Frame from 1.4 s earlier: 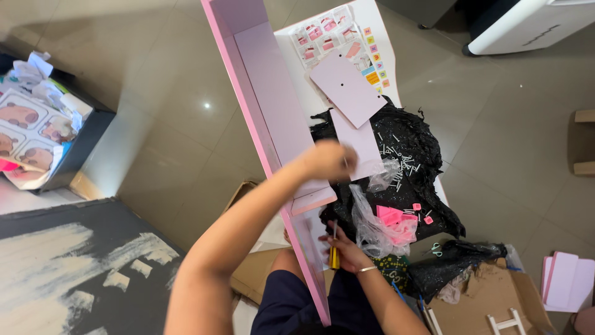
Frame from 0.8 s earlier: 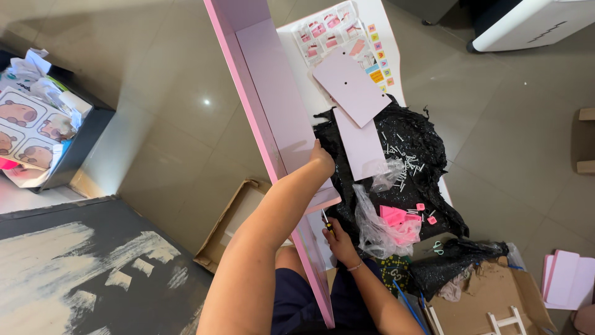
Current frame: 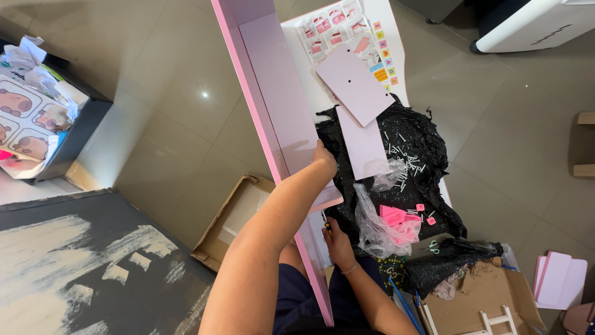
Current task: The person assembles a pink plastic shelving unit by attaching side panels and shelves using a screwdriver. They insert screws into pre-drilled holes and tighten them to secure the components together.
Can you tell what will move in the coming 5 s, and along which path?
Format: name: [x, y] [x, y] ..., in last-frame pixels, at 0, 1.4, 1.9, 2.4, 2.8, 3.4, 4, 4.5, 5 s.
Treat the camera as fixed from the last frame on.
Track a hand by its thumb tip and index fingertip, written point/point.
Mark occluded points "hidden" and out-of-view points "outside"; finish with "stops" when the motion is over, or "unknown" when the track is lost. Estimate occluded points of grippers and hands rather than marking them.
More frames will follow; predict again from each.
pink shelf unit: [284, 135] [285, 142] [287, 136] [287, 138] [288, 135] [287, 135] [284, 139] [285, 155] [279, 156]
left hand: [327, 173]/[328, 166] [335, 168]/[323, 157] [331, 173]/[331, 167] [333, 172]/[332, 167] [334, 170]/[334, 164] [334, 171]/[334, 164] [320, 209]/[316, 180] [324, 216]/[318, 186] [331, 258]/[324, 251]

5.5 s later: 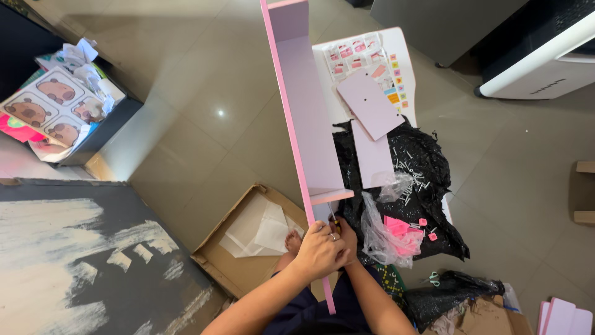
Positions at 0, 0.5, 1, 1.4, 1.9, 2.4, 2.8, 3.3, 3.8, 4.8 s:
pink shelf unit: [311, 140] [311, 137] [310, 134] [311, 136] [317, 140] [310, 141] [311, 139] [317, 143] [312, 143] [322, 184]
yellow and black screwdriver: [336, 222] [335, 221] [332, 219] [333, 217] [336, 215] [334, 215] [335, 216] [335, 222] [328, 208] [335, 205]
left hand: [347, 251]/[335, 251] [344, 254]/[335, 255] [334, 259]/[326, 258] [335, 260]/[329, 261] [337, 255]/[330, 257] [336, 253]/[328, 256] [337, 254]/[329, 256] [339, 259]/[333, 260] [330, 245]/[330, 245] [329, 240]/[331, 240]
right hand: [328, 224]/[327, 223] [329, 224]/[330, 223] [328, 220]/[327, 222] [334, 214]/[330, 225] [334, 214]/[332, 224] [330, 215]/[331, 220] [331, 218]/[330, 219] [332, 222]/[329, 222] [331, 202]/[326, 213] [334, 199]/[330, 202]

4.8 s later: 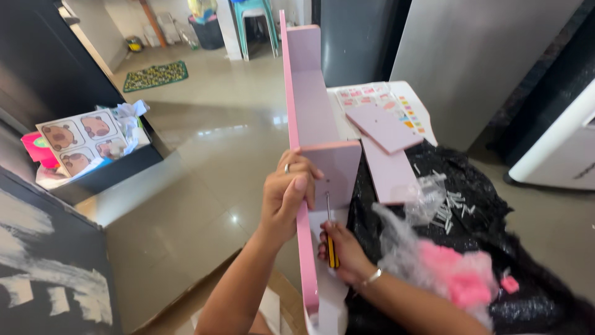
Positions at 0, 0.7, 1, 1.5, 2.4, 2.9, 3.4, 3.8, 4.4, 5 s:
pink shelf unit: [311, 154] [315, 147] [313, 139] [314, 142] [313, 140] [309, 151] [309, 151] [309, 151] [305, 152] [303, 152]
yellow and black screwdriver: [331, 237] [339, 228] [337, 209] [340, 207] [338, 208] [335, 222] [335, 236] [328, 225] [333, 230] [335, 230]
left hand: [300, 181]/[306, 208] [312, 216]/[321, 224] [352, 281]/[354, 268] [346, 291]/[347, 288] [350, 307]/[349, 293] [385, 322]/[390, 309] [337, 264]/[361, 269] [319, 249]/[340, 260] [326, 251]/[346, 264] [329, 251]/[348, 263]
right hand: [330, 225]/[325, 231] [339, 208]/[330, 212] [333, 208]/[337, 196] [341, 230]/[339, 209] [333, 218]/[335, 203] [331, 213]/[329, 214] [328, 222]/[327, 228] [354, 198]/[350, 206] [342, 166]/[331, 171] [330, 171]/[331, 172]

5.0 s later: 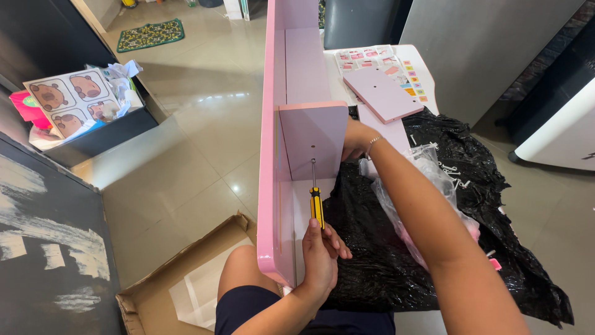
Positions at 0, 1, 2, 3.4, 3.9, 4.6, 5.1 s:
pink shelf unit: [290, 117] [291, 118] [294, 109] [293, 108] [294, 104] [285, 105] [281, 103]
yellow and black screwdriver: [316, 200] [311, 199] [323, 179] [321, 171] [321, 194] [316, 191] [318, 176]
left hand: [309, 221]/[328, 234] [305, 221]/[323, 230] [302, 253]/[279, 249] [301, 250]/[278, 239] [303, 253]/[293, 235] [296, 249]/[269, 240] [291, 246]/[264, 239]
right hand: [319, 140]/[320, 141] [303, 210]/[317, 192] [320, 199]/[329, 184] [316, 175]/[319, 180] [315, 176]/[310, 178] [312, 166]/[310, 174] [312, 173]/[313, 178]

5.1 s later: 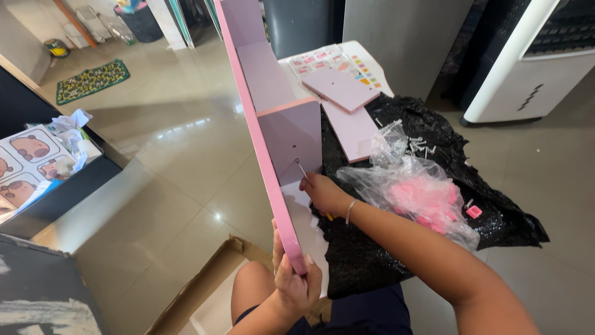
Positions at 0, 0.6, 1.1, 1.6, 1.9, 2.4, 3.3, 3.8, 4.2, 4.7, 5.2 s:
yellow and black screwdriver: [310, 183] [314, 188] [316, 193] [316, 198] [313, 199] [315, 197] [300, 173] [314, 197] [302, 172] [308, 197] [313, 196]
right hand: [303, 182]/[305, 187] [303, 189]/[304, 185] [303, 172]/[302, 181] [303, 187]/[304, 182] [298, 177]/[303, 185] [301, 189]/[297, 178] [308, 193]/[306, 170] [301, 185]/[295, 181] [306, 192]/[308, 180] [304, 168]/[300, 181] [299, 181]/[300, 181]

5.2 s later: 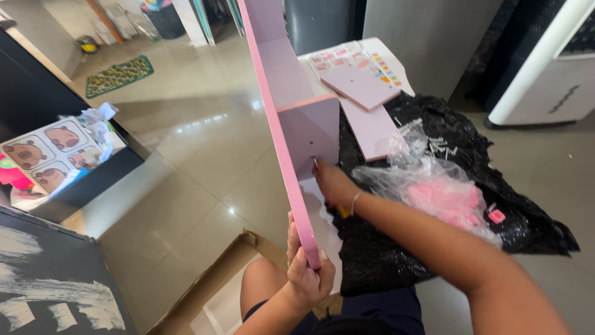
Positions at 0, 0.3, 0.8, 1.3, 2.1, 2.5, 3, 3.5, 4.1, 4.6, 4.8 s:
yellow and black screwdriver: [329, 188] [322, 191] [324, 176] [325, 191] [328, 183] [333, 189] [329, 184] [321, 172] [318, 165] [323, 183] [327, 189]
right hand: [316, 173]/[316, 173] [307, 185]/[306, 168] [316, 183]/[324, 179] [325, 167]/[321, 180] [320, 173]/[315, 174] [325, 169]/[318, 170] [319, 188]/[316, 168] [327, 186]/[329, 171] [330, 188]/[330, 169] [314, 174]/[309, 177] [320, 170]/[307, 174]

